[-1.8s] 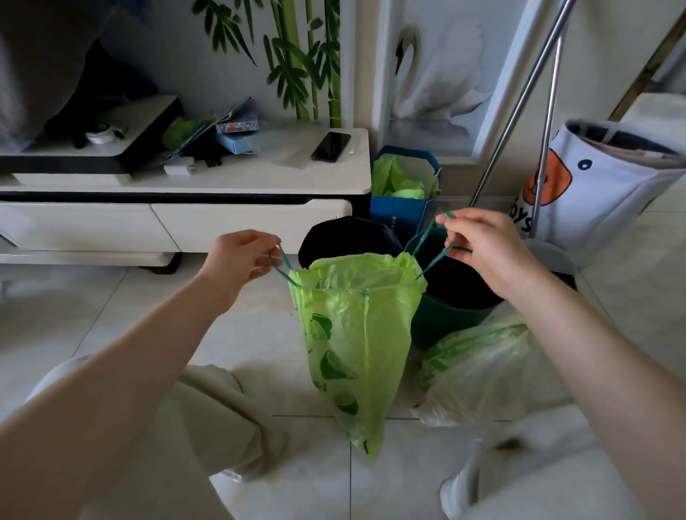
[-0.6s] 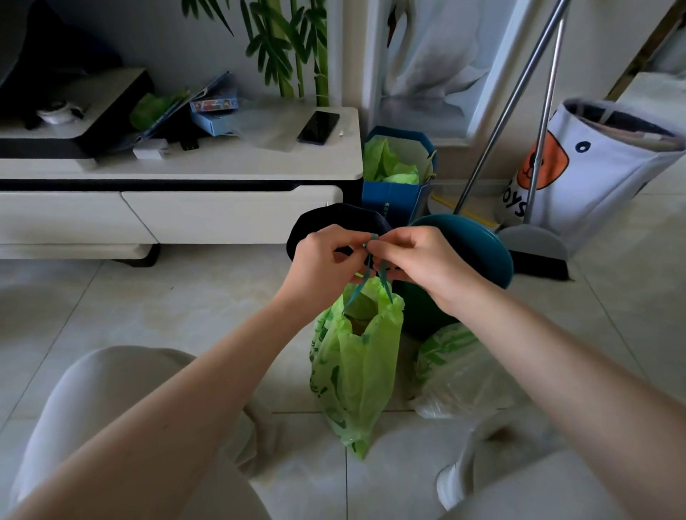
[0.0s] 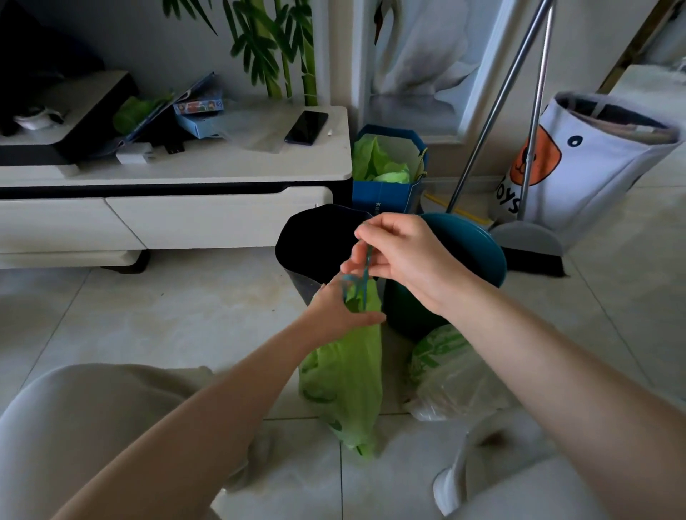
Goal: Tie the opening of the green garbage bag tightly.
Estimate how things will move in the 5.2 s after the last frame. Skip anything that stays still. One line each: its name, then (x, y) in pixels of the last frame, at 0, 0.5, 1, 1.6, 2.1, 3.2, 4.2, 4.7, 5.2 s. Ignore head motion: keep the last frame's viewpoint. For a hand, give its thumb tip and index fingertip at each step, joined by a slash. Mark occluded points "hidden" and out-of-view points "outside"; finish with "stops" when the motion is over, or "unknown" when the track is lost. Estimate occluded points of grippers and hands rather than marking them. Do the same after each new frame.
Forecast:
green garbage bag: (345, 370) (351, 372) (346, 374) (358, 374) (358, 372) (374, 374) (354, 378) (376, 405) (352, 388)
left hand: (385, 313)/(365, 281) (368, 295)/(371, 290) (364, 295)/(352, 314) (361, 291)/(350, 313) (349, 298)/(353, 290) (380, 297)/(382, 311) (376, 323)/(378, 328) (393, 330)/(384, 346) (374, 319)/(375, 329)
right hand: (359, 230)/(352, 240) (382, 244)/(380, 252) (353, 282)/(359, 286) (368, 215)/(378, 241) (364, 218)/(353, 225) (408, 191)/(398, 190) (409, 215)/(395, 228) (382, 284)/(389, 257) (378, 321)/(397, 342)

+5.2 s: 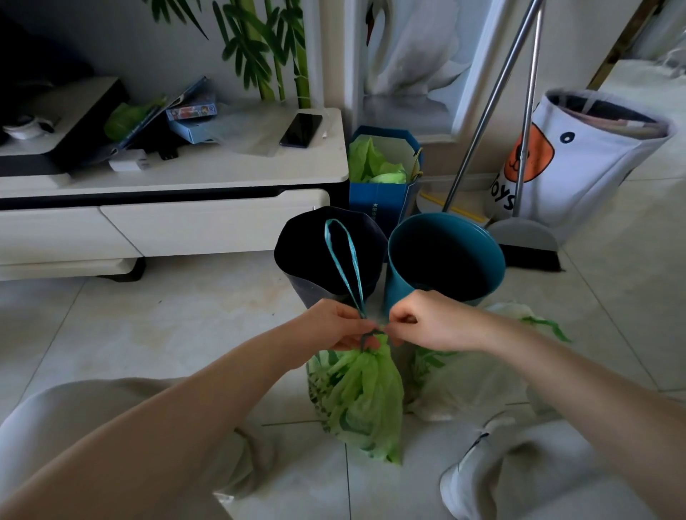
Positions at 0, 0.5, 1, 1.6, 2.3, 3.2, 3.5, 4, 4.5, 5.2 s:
green garbage bag: (358, 392) (355, 398) (361, 400) (358, 411) (358, 410) (361, 403) (361, 404) (359, 395) (373, 376) (376, 366)
left hand: (377, 322)/(379, 332) (370, 346)/(371, 347) (355, 342)/(355, 337) (365, 343)/(359, 337) (368, 346)/(360, 339) (301, 346)/(301, 352) (286, 354)/(284, 364) (254, 291)/(257, 293) (388, 250)/(406, 265) (382, 238)/(390, 243)
right hand: (382, 324)/(402, 344) (370, 351)/(363, 350) (360, 346)/(360, 341) (367, 347)/(356, 344) (370, 339)/(388, 351) (435, 330)/(444, 338) (445, 327)/(453, 339) (464, 274)/(461, 277) (427, 244)/(416, 259) (417, 288)/(403, 292)

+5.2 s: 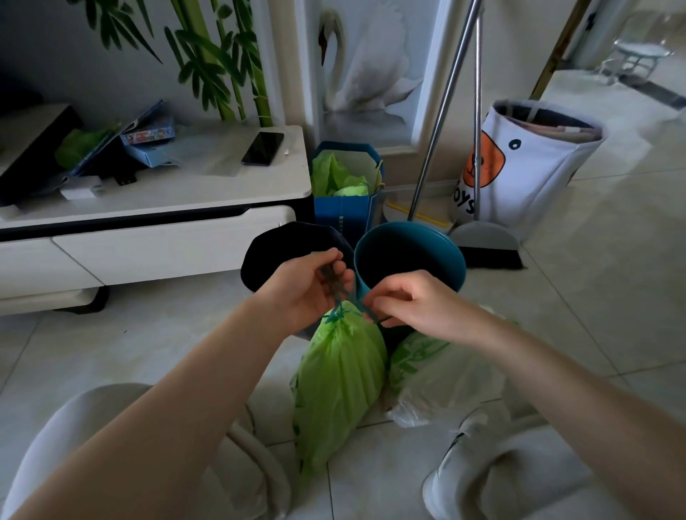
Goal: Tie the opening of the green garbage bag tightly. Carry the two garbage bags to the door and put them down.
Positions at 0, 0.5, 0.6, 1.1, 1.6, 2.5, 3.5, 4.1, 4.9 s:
green garbage bag: (338, 380) (346, 385) (348, 385) (359, 383) (359, 384) (351, 388) (352, 387) (444, 413) outside
white translucent garbage bag: (448, 371) (449, 366) (452, 365) (456, 365) (458, 364) (457, 365) (451, 375) (546, 394) outside
left hand: (338, 252)/(345, 257) (366, 259)/(380, 262) (371, 261)/(382, 264) (383, 266)/(394, 270) (380, 266)/(392, 273) (376, 269)/(386, 275) (375, 277)/(386, 282) (534, 278)/(524, 294) outside
right hand: (373, 299)/(360, 304) (503, 316)/(493, 312) (511, 325)/(505, 312) (521, 341)/(525, 337) (529, 326)/(528, 325) (497, 304)/(512, 314) (450, 330)/(459, 338) (626, 281)/(634, 288) outside

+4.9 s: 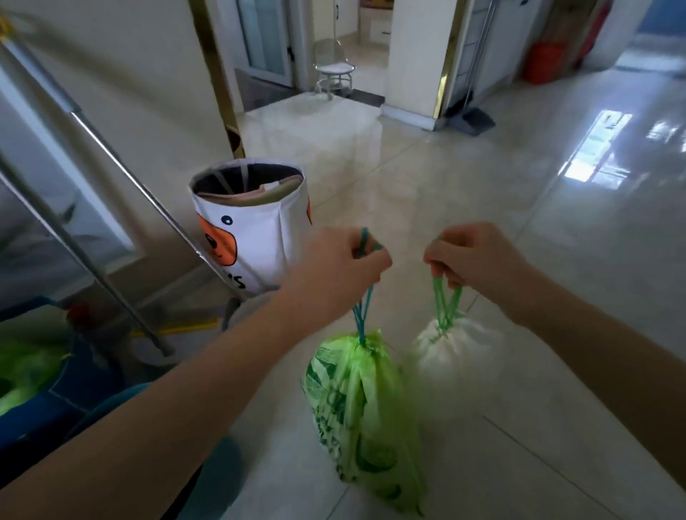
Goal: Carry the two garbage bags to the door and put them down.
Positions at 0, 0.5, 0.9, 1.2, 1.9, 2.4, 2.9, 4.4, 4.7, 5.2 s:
green garbage bag: (362, 418) (487, 43) hidden hidden hidden hidden hidden hidden hidden hidden
white translucent garbage bag: (450, 373) (651, 65) hidden hidden hidden hidden hidden hidden hidden hidden
left hand: (379, 256)/(375, 266) outside unknown
right hand: (428, 253)/(431, 269) outside unknown

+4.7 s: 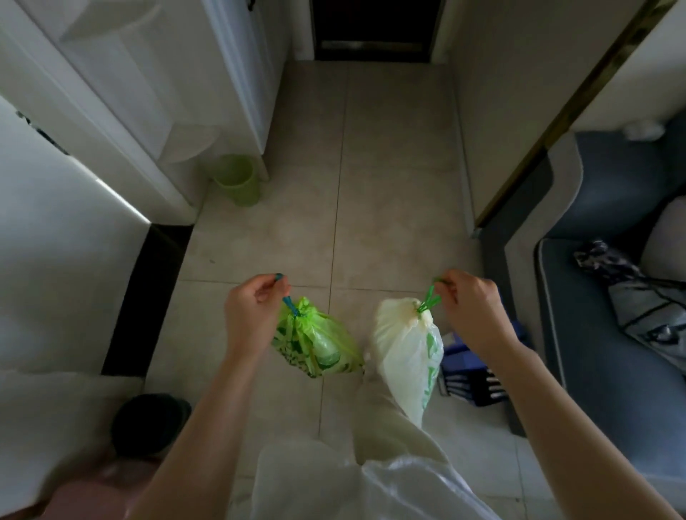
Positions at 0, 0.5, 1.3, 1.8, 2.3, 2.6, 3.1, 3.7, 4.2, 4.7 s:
green garbage bag: (315, 341) (345, 143) (357, 8) outside outside outside outside outside outside outside
white translucent garbage bag: (406, 354) (412, 163) (398, 11) outside outside outside outside outside outside outside
left hand: (283, 280)/(287, 283) (319, 103)/(324, 106) outside outside outside outside outside outside outside outside
right hand: (441, 282)/(442, 292) (432, 103)/(431, 113) outside outside outside outside outside outside outside outside

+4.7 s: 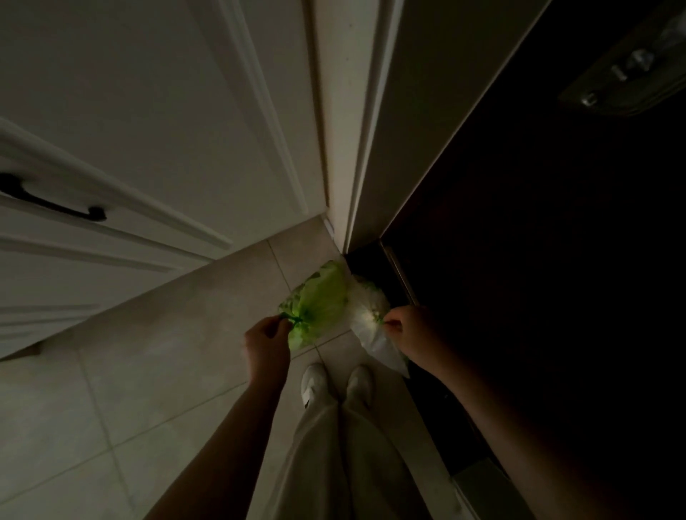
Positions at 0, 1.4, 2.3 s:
green garbage bag: (315, 303) (309, 246) (316, 250)
white translucent garbage bag: (373, 321) (367, 276) (375, 274)
left hand: (286, 321)/(287, 315) (331, 207)/(334, 207) (320, 221)/(317, 208)
right hand: (386, 323)/(391, 332) (416, 205)/(417, 207) (425, 222)/(425, 217)

